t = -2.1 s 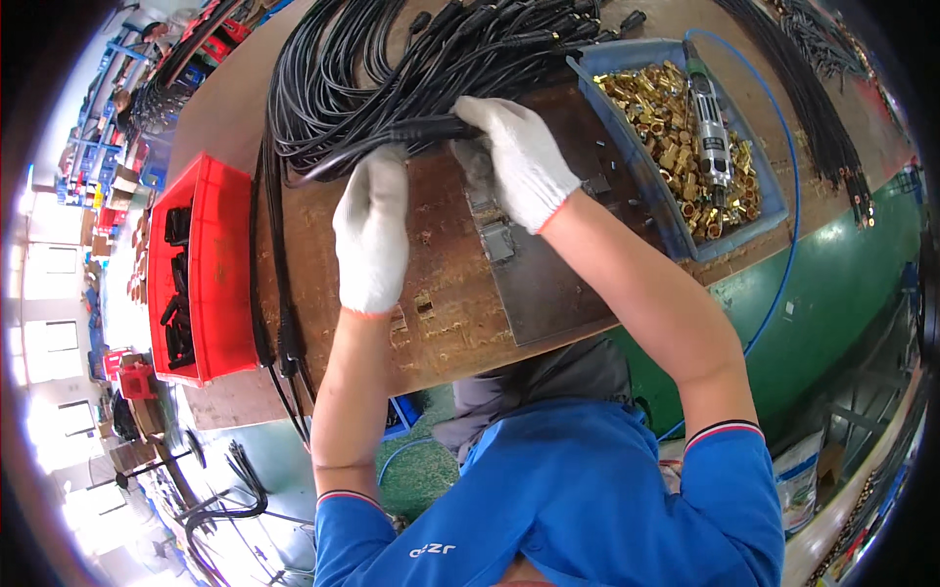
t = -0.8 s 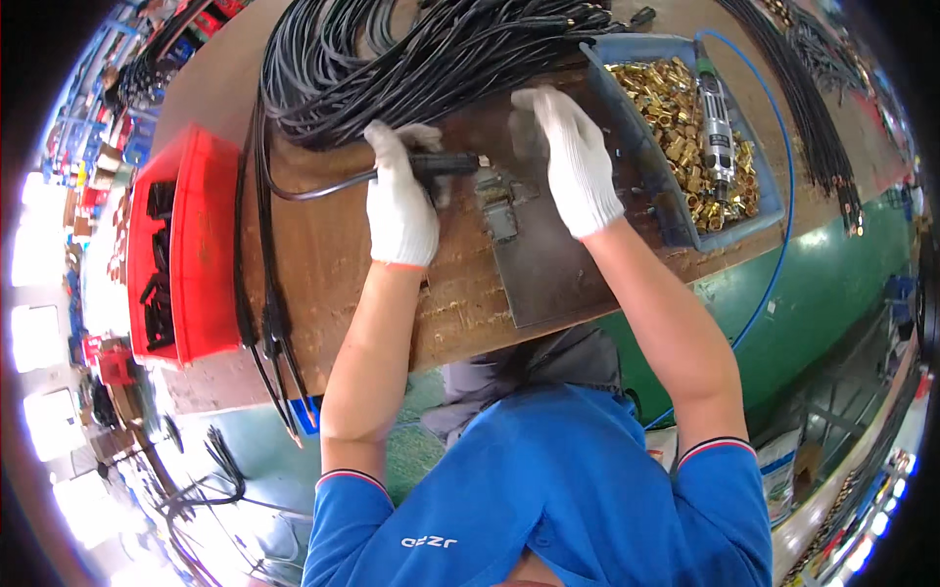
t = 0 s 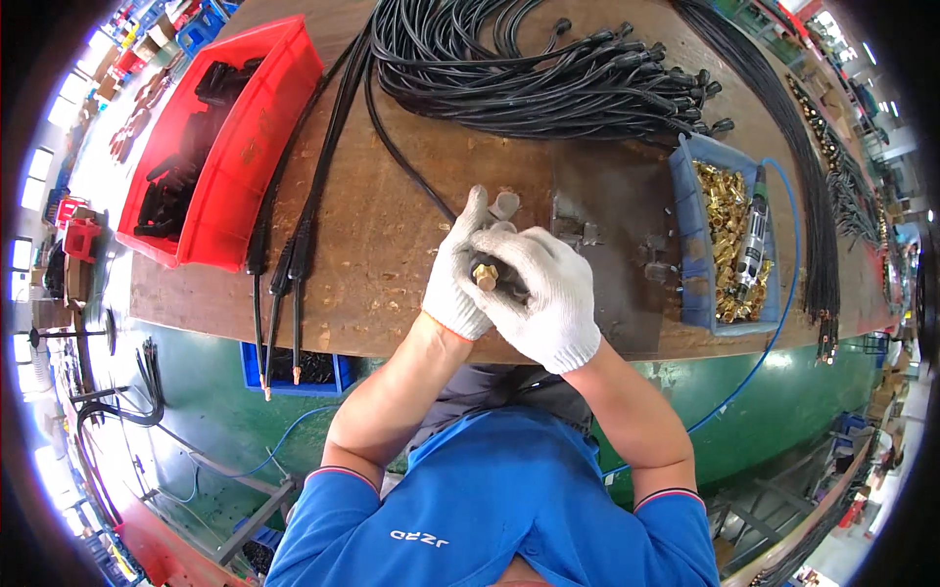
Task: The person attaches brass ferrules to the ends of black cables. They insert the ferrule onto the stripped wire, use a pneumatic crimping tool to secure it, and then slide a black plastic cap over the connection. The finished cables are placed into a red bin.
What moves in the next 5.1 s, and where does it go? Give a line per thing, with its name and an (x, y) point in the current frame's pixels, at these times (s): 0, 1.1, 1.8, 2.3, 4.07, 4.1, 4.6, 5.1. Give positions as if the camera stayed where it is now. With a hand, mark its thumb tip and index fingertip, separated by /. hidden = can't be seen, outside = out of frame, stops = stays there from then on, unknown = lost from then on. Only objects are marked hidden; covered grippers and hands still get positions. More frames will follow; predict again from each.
black cable with connector sleeve: (303, 249) (351, 244) (473, 187) (442, 186) (423, 198) stops
left hand: (460, 193)/(506, 200) (367, 307)/(354, 281) (530, 254)/(544, 242) (528, 261)/(545, 252) (531, 229)/(558, 206) (531, 229)/(559, 204) (530, 228)/(560, 200) (531, 232)/(562, 212)
right hand: (465, 283)/(476, 244) (519, 291)/(516, 266) (541, 263)/(555, 263) (549, 270)/(562, 268) (622, 218)/(603, 205) (621, 219)/(601, 206) (615, 217)/(597, 204) (608, 219)/(594, 210)

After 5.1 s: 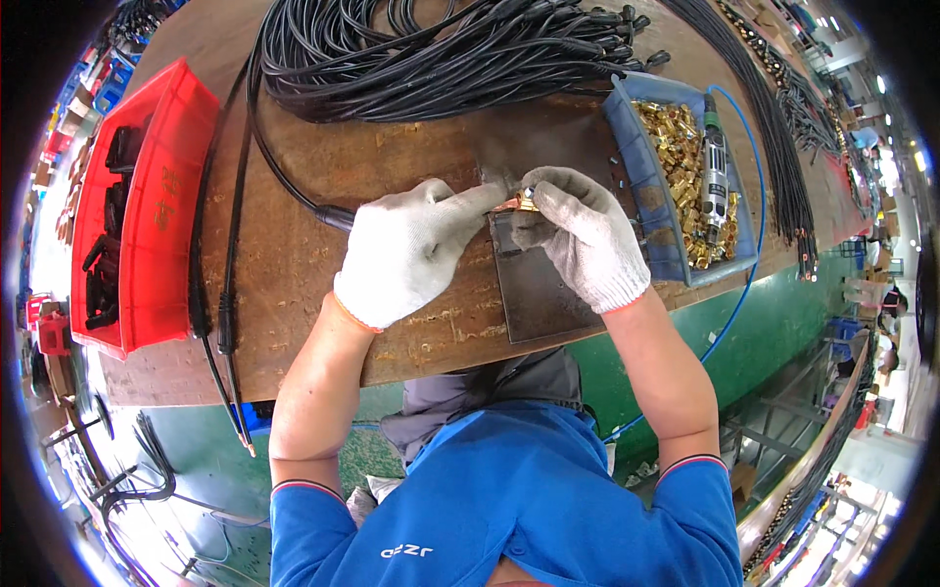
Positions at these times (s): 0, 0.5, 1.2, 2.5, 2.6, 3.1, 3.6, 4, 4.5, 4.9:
black cable with connector sleeve: (335, 216) (335, 218) (340, 216) (353, 210) stops
brass ferrule: (526, 200) (502, 213) (497, 206) (511, 203) stops
silver pneumatic tool with blue hose: (715, 175) (715, 175) (715, 175) (717, 164) (713, 164) (751, 158) (602, 131) (579, 124) (556, 118) (560, 131)
left hand: (464, 220)/(493, 191) (476, 227)/(482, 206) (478, 221)/(480, 204) (482, 214)/(481, 203) (478, 213)/(477, 203) (480, 211)/(479, 200) (482, 215)/(480, 202) (479, 215)/(479, 200) (472, 216)/(477, 206) (468, 216)/(484, 202)
right hand: (547, 188)/(529, 179) (517, 207)/(507, 198) (514, 207)/(510, 195) (716, 169)/(745, 145) (701, 174)/(725, 143) (793, 128)/(765, 99) (602, 107)/(599, 81) (544, 174)/(526, 116) (521, 186)/(491, 129) (568, 98)/(523, 124)

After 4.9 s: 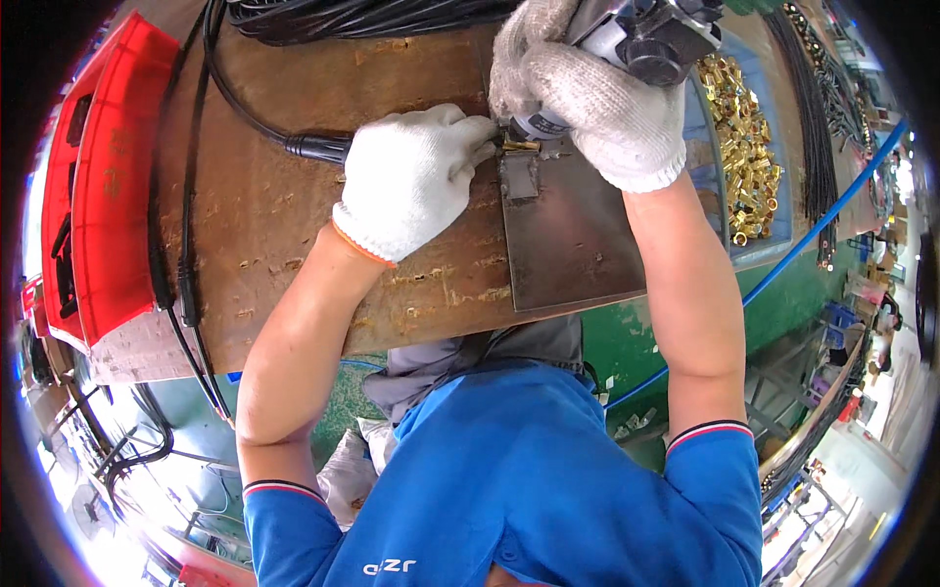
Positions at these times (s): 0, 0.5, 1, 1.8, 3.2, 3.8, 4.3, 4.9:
black cable with connector sleeve: (316, 147) (318, 137) (315, 143) (327, 147) (376, 143) (400, 155) (428, 156) (443, 38)
brass ferrule: (520, 144) (515, 134) (518, 134) (522, 137) (515, 124) (491, 162) (508, 158) hidden
silver pneumatic tool with blue hose: (624, 44) (609, 29) (786, 110) (767, 139) stops
left hand: (468, 150)/(489, 134) (475, 140)/(482, 122) (472, 144)/(481, 120) (476, 161)/(482, 135) (418, 177)/(421, 110) (451, 198)/(459, 125) (462, 193)/(484, 118) (514, 56)/outside
right hand: (630, 6)/(556, 33) (489, 32)/(505, 4) (778, 54)/(777, 69) (536, 134)/(523, 125) (541, 135)/(534, 104) (515, 174)/(516, 149) (520, 168)/(522, 143) (568, 11)/(532, 41)

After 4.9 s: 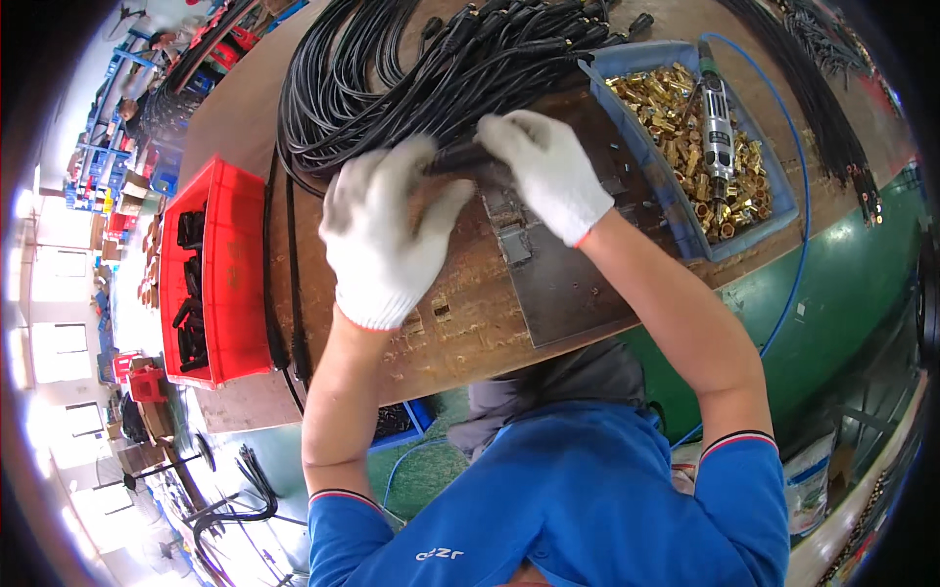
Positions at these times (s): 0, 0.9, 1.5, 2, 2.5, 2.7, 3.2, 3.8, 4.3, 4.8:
black cable with connector sleeve: (448, 157) (439, 120) (405, 201) (446, 261) (475, 21) (456, 22) stops
black cable with connector sleeve: (301, 357) (301, 357) (301, 357) (301, 357) (301, 357) (301, 357) (312, 356) (394, 268) (350, 288) (353, 278)
brass ferrule: hidden hidden (466, 195) (438, 288) outside hidden hidden hidden hidden hidden
left hand: (452, 178)/(423, 133) (491, 111)/(506, 125) (335, 175)/(405, 168) (372, 236)/(444, 211) (354, 287)/(429, 237) (406, 319)/(393, 308) (324, 382)/(293, 361) (477, 304)/(463, 268) (447, 301)/(450, 278) (468, 279)/(476, 262)
right hand: (484, 124)/(482, 152) (478, 99)/(459, 110) (513, 133)/(498, 136) (427, 310)/(413, 264) (499, 53)/(503, 35) (498, 209)/(487, 192) (494, 315)/(487, 294) (496, 328)/(498, 309) (511, 293)/(514, 275) (498, 268)/(507, 270)

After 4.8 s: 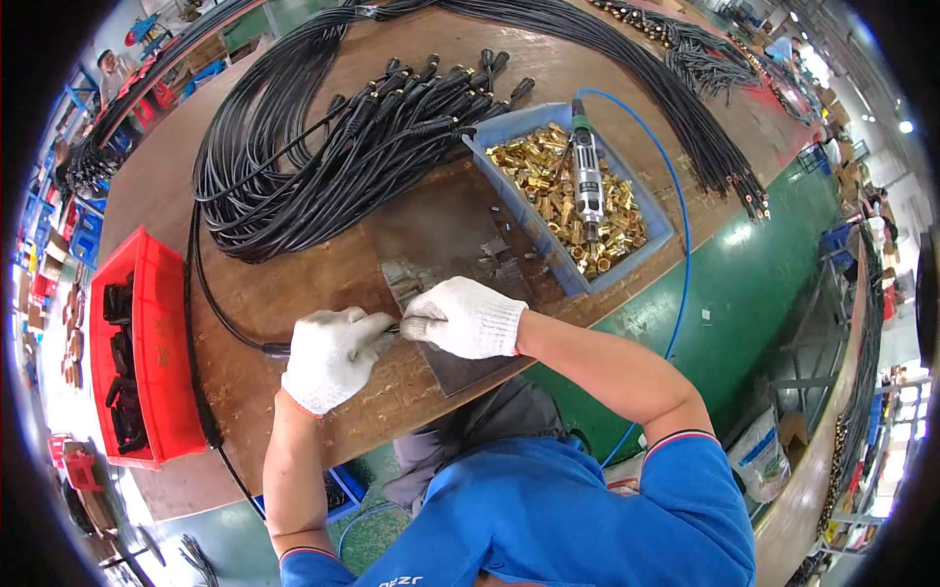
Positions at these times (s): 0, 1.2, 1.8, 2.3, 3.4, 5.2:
left hand: (379, 343)/(384, 326) (373, 318)/(384, 288) (360, 313)/(371, 277) (364, 313)/(374, 278) (393, 308)/(391, 296) (396, 301)/(395, 290)
right hand: (404, 329)/(413, 331) (519, 131)/(506, 126) (429, 261)/(410, 256) (422, 264)/(405, 261) (415, 281)/(413, 270) (590, 165)/(613, 130)

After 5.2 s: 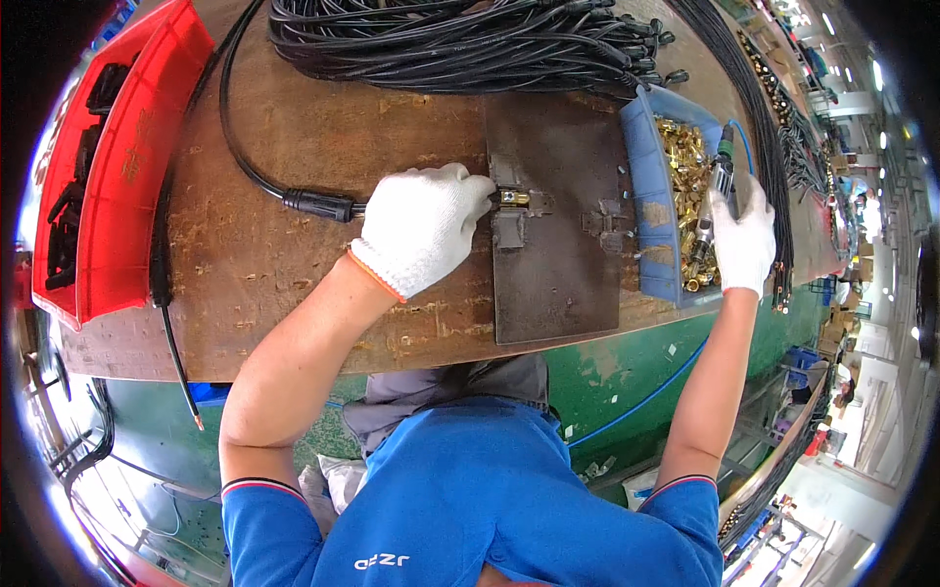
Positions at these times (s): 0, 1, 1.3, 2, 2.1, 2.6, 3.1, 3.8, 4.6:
silver pneumatic tool with blue hose: (718, 188) (669, 145) (636, 134) (607, 132) (609, 134) (604, 126) (770, 139) (714, 184) (716, 188)
right hand: (718, 190)/(749, 177) (665, 109)/(677, 86) (623, 112)/(598, 87) (534, 151)/(562, 109) (508, 148)/(545, 113) (566, 104)/(542, 103) (801, 105)/(784, 92) (716, 138)/(732, 130) (525, 175)/(507, 176)

